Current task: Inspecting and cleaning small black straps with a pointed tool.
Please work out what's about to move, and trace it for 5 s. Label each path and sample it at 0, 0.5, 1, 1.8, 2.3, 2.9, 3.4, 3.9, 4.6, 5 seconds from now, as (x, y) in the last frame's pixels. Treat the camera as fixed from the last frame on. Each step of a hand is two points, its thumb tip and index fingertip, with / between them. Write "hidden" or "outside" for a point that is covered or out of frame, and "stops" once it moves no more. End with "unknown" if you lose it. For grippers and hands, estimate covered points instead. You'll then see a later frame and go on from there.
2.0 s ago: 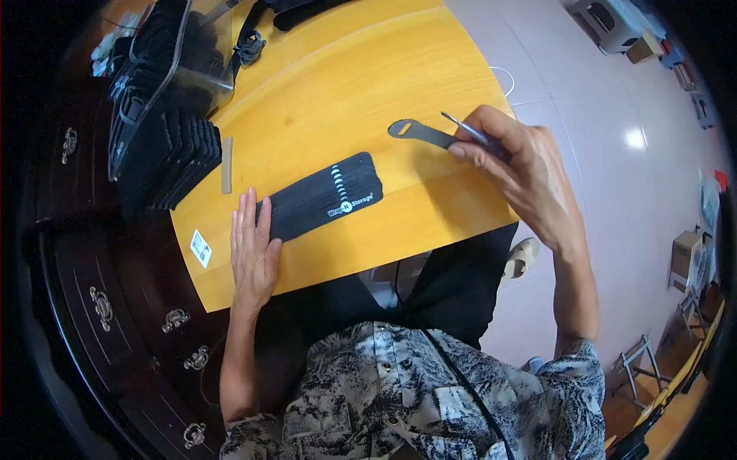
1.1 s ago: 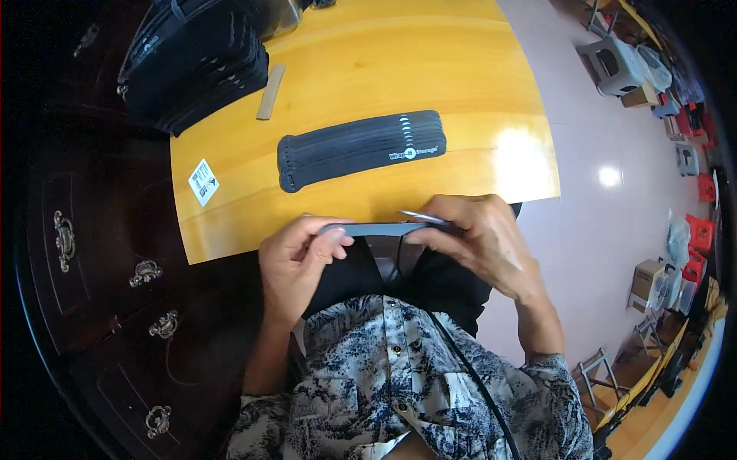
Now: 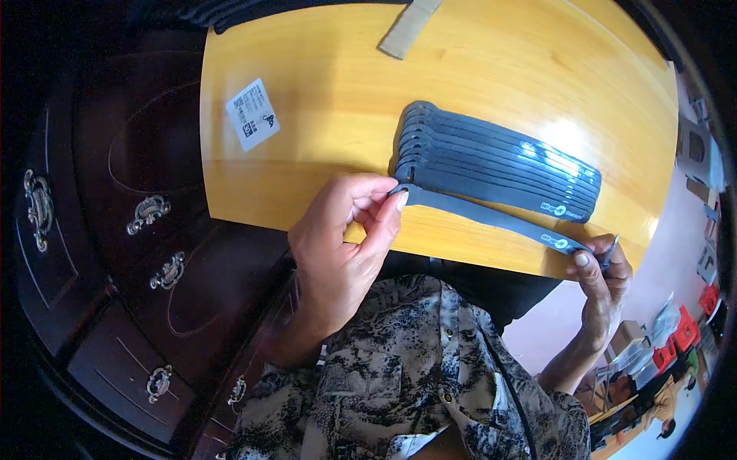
pointed tool with purple handle: (608, 255) (610, 255) (614, 249) (618, 249) (619, 247) (605, 244) (604, 244) (598, 237) (622, 246) (541, 168)
single black strap: (489, 216) (494, 212) (496, 209) (499, 205) (501, 202) (494, 201) (497, 203) (499, 204) (500, 193) hidden
left hand: (398, 197)/(385, 182) (403, 189)/(391, 178) (407, 186)/(395, 178) (407, 183)/(397, 181) (412, 186)/(397, 174) (395, 181)/(382, 173) (390, 182)/(379, 178) (390, 183)/(379, 176) (367, 173)/(353, 163) (480, 191)/(489, 121)
right hand: (580, 251)/(582, 254) (583, 247)/(589, 255) (582, 242)/(587, 253) (587, 237)/(589, 250) (591, 230)/(591, 246) (573, 226)/(578, 238) (574, 226)/(578, 239) (571, 224)/(580, 240) (597, 228)/(596, 245) (537, 172)/(508, 196)

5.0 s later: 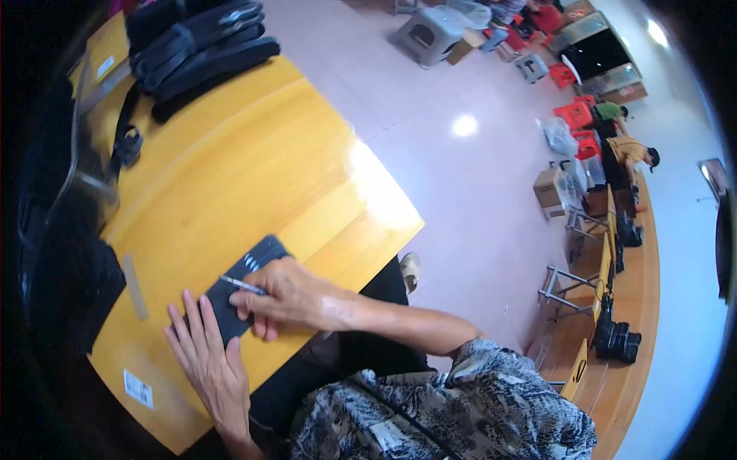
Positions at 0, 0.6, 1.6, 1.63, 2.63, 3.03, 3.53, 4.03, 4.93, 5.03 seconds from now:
pointed tool with purple handle: (244, 285) (252, 280) (296, 241) (297, 244) (245, 237) (219, 258) (252, 240) (260, 237) (262, 236) (263, 226)
left hand: (234, 336)/(201, 298) (234, 331)/(207, 292) (243, 334)/(219, 298) (244, 335)/(220, 299) (265, 292)/(228, 252) (215, 342)/(185, 302) (222, 341)/(185, 301) (250, 304)/(218, 260) (269, 278)/(237, 233) (277, 278)/(243, 234)
right hand: (235, 297)/(253, 317) (239, 296)/(255, 314) (278, 263)/(290, 281) (277, 264)/(290, 282) (246, 245)/(260, 237) (238, 256)/(243, 246) (251, 247)/(267, 233) (261, 255)/(286, 229) (266, 255)/(284, 236) (270, 250)/(286, 234)

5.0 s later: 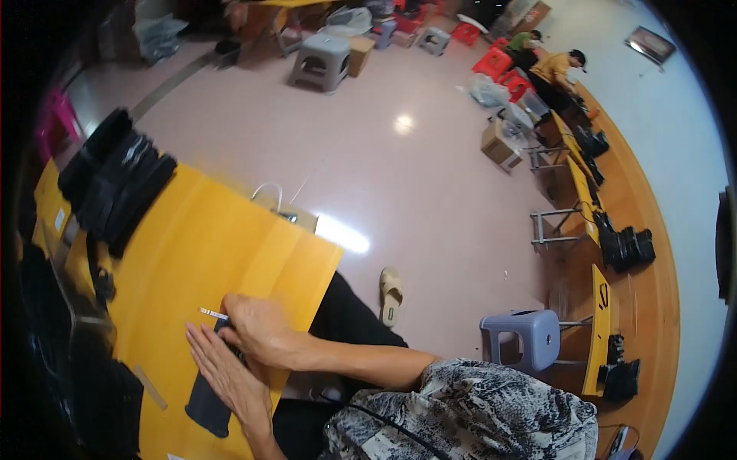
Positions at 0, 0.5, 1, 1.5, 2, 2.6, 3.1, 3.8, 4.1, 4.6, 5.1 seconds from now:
pointed tool with purple handle: (215, 314) (219, 345) (221, 351) (241, 335) (237, 330) (253, 332) (270, 334) (268, 249) (240, 249) (200, 262) (199, 265)
sheet of overlapping black straps: (212, 385) (212, 385) (212, 385) (212, 385) (213, 382) outside (233, 410) (222, 324) (208, 317) (187, 329) (175, 349)
brown cardboard strip: (151, 388) (151, 388) (151, 388) (151, 388) (151, 388) (151, 388) (151, 388) (146, 397) (159, 396) (152, 404) (152, 404)
left hand: (241, 348)/(200, 326) (240, 356)/(206, 334) (247, 360)/(196, 335) (238, 409)/(199, 396) (234, 395)/(181, 385) (243, 446)/(184, 434) (196, 453)/(203, 435) (164, 408)/(152, 397) (184, 408)/(166, 394) (195, 410)/(141, 387) (195, 409)/(136, 375)
right hand: (228, 330)/(234, 313) (226, 349)/(232, 331) (235, 350)/(230, 335) (239, 345)/(240, 330) (228, 347)/(226, 340) outside (246, 354)/(257, 344) (252, 262)/(248, 264) (226, 262)/(229, 261) (191, 273)/(196, 278) (191, 279)/(196, 280)

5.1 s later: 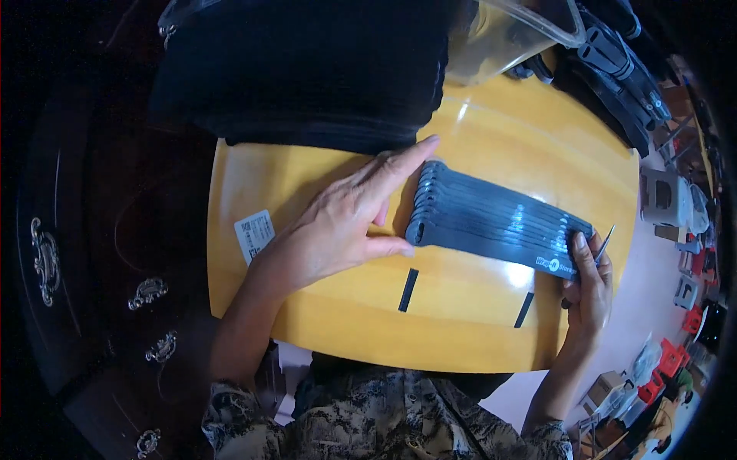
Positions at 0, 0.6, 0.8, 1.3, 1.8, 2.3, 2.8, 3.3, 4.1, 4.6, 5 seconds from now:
pointed tool with purple handle: (601, 250) (597, 250) (597, 245) (599, 256) (640, 348) (588, 309) (506, 22) (508, 25) hidden (602, 76) (533, 87)
sheet of overlapping black straps: (504, 222) (501, 224) (499, 218) (511, 226) (566, 278) (412, 281) (260, 43) (280, 41) hidden (294, 28) (272, 57)
left hand: (401, 252)/(428, 137) (407, 253)/(429, 196) (405, 243)/(427, 190) (417, 247)/(430, 197) (444, 298)/(452, 229) (199, 230)/(258, 226) (130, 53)/(159, 56) (164, 37)/(184, 50) (302, 88)/(303, 29) (107, 120)/(152, 67) (148, 94)/(158, 71)
right hand: (583, 233)/(574, 231) (577, 234)/(569, 232) (575, 228)/(566, 232) (586, 237)/(577, 241) (635, 332)/(629, 315) (571, 299)/(546, 281) outside/(431, 38) (425, 1)/(452, 37) unknown

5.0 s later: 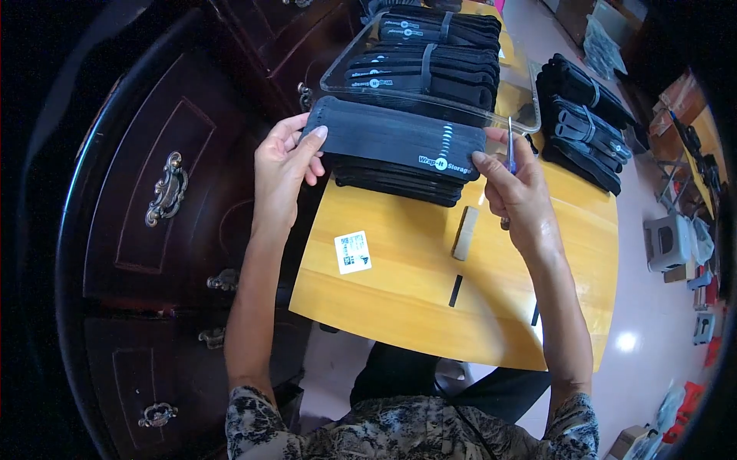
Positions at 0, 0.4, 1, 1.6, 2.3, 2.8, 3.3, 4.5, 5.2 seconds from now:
pointed tool with purple handle: (510, 155) (506, 134) (518, 148) (482, 183) (499, 198) (426, 218) (591, 436) (612, 346) (558, 157)
left hand: (323, 130)/(319, 119) (330, 118)/(319, 109) (329, 121)/(318, 111) (427, 158)/(434, 126) (390, 159)/(387, 115) (303, 146)/(301, 159) (298, 176)/(291, 153) (542, 159)/(555, 148) (541, 155)/(559, 144)
right hand: (478, 147)/(483, 139) (472, 131)/(484, 130) (492, 138)/(496, 149) (473, 183)/(466, 166) (485, 198)/(480, 191) (431, 230)/(433, 224) outside (604, 342)/(599, 339) (562, 166)/(564, 158)

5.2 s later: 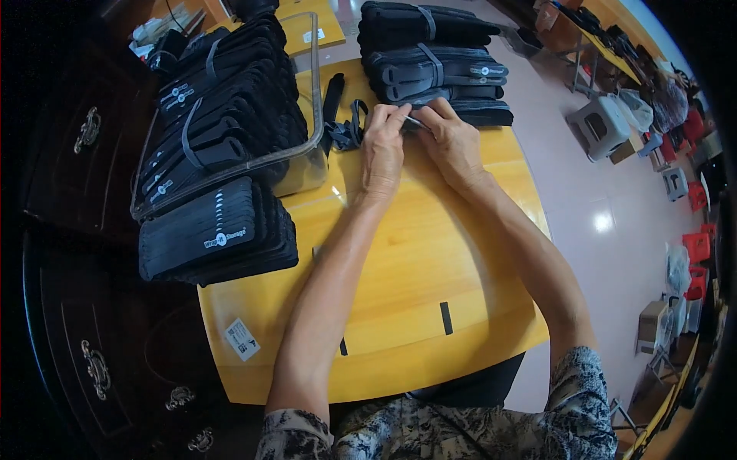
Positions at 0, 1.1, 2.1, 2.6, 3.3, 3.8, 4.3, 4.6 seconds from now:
pointed tool with purple handle: (415, 121) hidden (596, 384) (591, 362) (563, 338) (564, 366) (585, 353) (564, 372)
narrow stack of black straps: (458, 110) (594, 242) (521, 415) (495, 387) (464, 346) (476, 421) (451, 377) (453, 357)
left hand: (394, 129)/(409, 105) (407, 129)/(410, 106) (502, 422)/(493, 434) (488, 395)/(477, 398) (473, 355)/(465, 343) (489, 400)/(504, 397) (505, 410)/(510, 356) (497, 387)/(507, 355)
right hand: (425, 128)/(422, 119) (646, 258)/(637, 248) (579, 391)/(560, 388) (554, 390)/(557, 330) (523, 360)/(523, 309) (533, 402)/(521, 383) (566, 355)/(546, 348) (524, 394)/(530, 361)

